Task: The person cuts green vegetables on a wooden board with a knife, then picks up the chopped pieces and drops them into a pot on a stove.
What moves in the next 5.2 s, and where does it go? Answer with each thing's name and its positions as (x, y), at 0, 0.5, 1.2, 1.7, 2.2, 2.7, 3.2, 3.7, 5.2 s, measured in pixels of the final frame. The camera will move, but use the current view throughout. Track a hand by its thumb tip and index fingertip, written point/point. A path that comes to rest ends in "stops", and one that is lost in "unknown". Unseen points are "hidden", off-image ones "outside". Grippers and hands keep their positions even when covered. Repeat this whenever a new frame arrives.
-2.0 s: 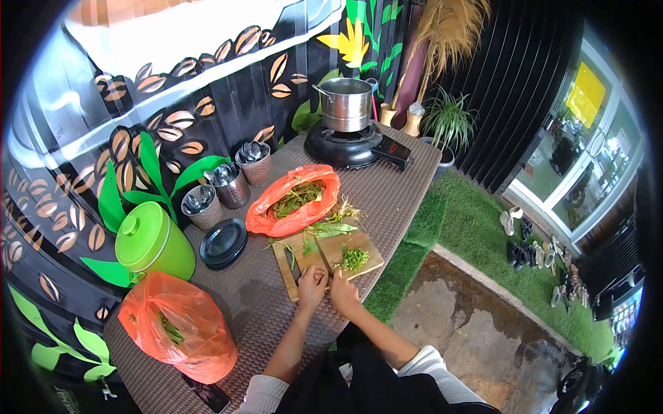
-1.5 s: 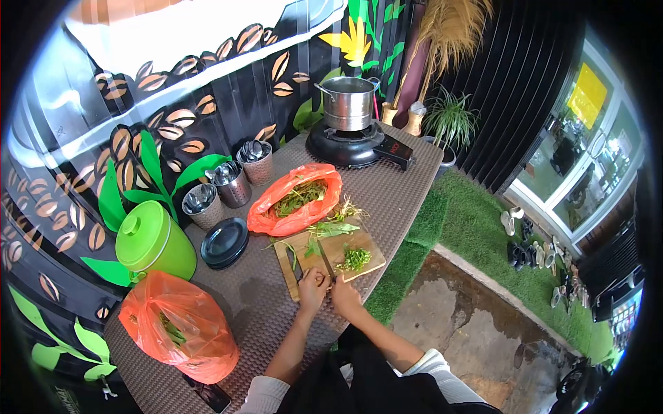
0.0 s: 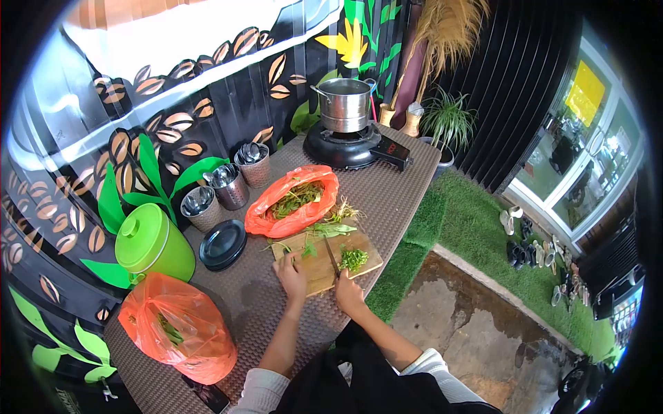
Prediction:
bunch of thin green stems: (288, 252) (288, 252) (323, 268) (333, 267) stops
left hand: (298, 261)/(299, 254) (291, 260)/(290, 254) (316, 264)/(319, 256) (332, 268)/(333, 264) stops

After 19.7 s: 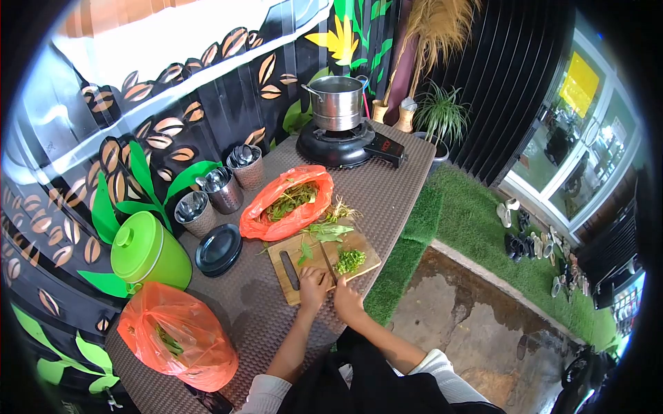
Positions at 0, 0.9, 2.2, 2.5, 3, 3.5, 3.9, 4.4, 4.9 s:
kitchen knife with black handle: (329, 265) (326, 261) (335, 268) (335, 264) (337, 270) (352, 254) (369, 257) (358, 262) (353, 259)
left hand: (327, 273)/(325, 270) (324, 271)/(322, 270) (318, 250)/(316, 246) (310, 253)/(309, 249) (324, 271)/(325, 265) (322, 264)/(320, 251) (349, 270)/(337, 237) (350, 272)/(350, 245) (346, 266)/(352, 252)
right hand: (338, 288)/(344, 281) (336, 282)/(340, 277) (339, 286)/(349, 280) (341, 282)/(350, 278) (345, 285)/(354, 278) (360, 273)/(365, 273) (375, 271)/(379, 271) (363, 277)/(367, 276) (359, 275)/(362, 275)

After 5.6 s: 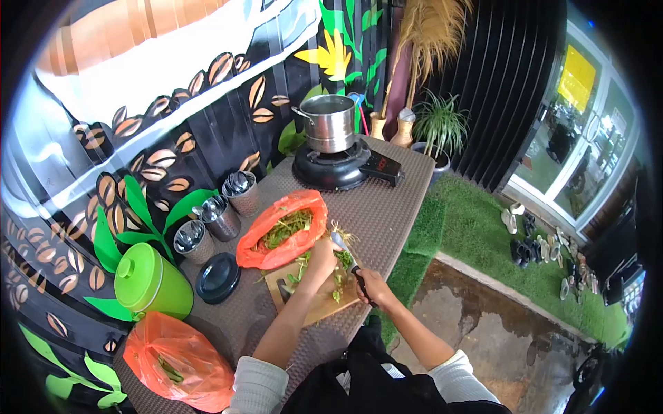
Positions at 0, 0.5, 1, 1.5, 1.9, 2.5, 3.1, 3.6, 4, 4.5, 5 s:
kitchen knife with black handle: (347, 255) (349, 106) (344, 93) (344, 91) (350, 93) (362, 169) (361, 267) (358, 274) (357, 276) (359, 279) (350, 286)
pile of chopped green vegetables: (342, 260) (341, 107) (347, 96) (347, 96) (347, 96) hidden hidden hidden hidden hidden hidden
left hand: (335, 254)/(342, 245) (338, 109)/(337, 98) (330, 92)/(330, 84) (337, 101)/(338, 99) (340, 99)/(341, 91) (324, 196)/(329, 194) (307, 266)/(314, 260) (316, 272)/(321, 263) (329, 274)/(331, 264) (339, 296)/(334, 270) (336, 289)/(336, 274)
right hand: (361, 267)/(358, 278) (360, 108)/(357, 118) (351, 95)/(352, 102) (352, 94)/(352, 102) (357, 97)/(356, 105) (376, 181)/(375, 190) (374, 283)/(379, 280) (372, 285)/(378, 282) (369, 289)/(374, 288) (369, 289)/(374, 289) (366, 290)/(368, 293)

